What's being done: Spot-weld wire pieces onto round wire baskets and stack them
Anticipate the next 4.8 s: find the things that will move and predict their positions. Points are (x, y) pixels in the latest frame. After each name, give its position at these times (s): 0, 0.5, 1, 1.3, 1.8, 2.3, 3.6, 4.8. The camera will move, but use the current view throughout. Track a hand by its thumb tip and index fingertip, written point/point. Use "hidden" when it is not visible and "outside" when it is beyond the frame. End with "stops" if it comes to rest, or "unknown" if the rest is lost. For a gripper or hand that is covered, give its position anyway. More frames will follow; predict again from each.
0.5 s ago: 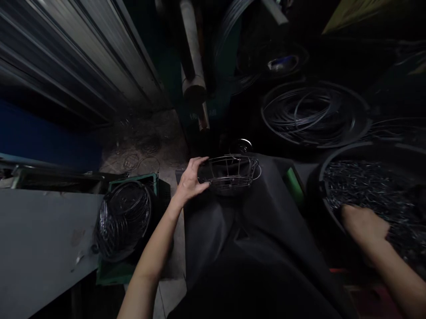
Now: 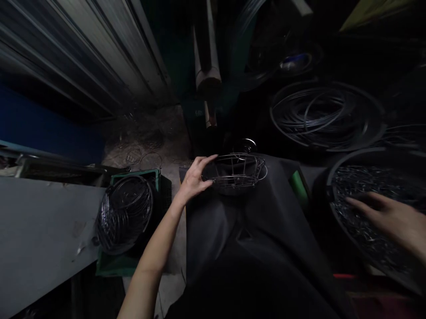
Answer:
round wire basket: (236, 171) (239, 172) (237, 170) (238, 171) (237, 169) (233, 162) (231, 164) (217, 134)
short wire piece: hidden (248, 182) (220, 181) (221, 181) (213, 183) (213, 191) (233, 167) (216, 141)
left hand: (214, 179)/(217, 156) (212, 179)/(217, 156) (215, 180)/(220, 159) (215, 181)/(220, 160) (217, 179)/(216, 157) (216, 168)/(212, 144) (217, 175)/(225, 154) (206, 151)/(208, 134)
right hand: (346, 195)/(359, 202) (259, 186)/(255, 184) (233, 180)/(227, 178) (229, 185)/(223, 181) (222, 190)/(214, 184) (222, 196)/(217, 197) (235, 165)/(236, 168) (219, 143)/(219, 143)

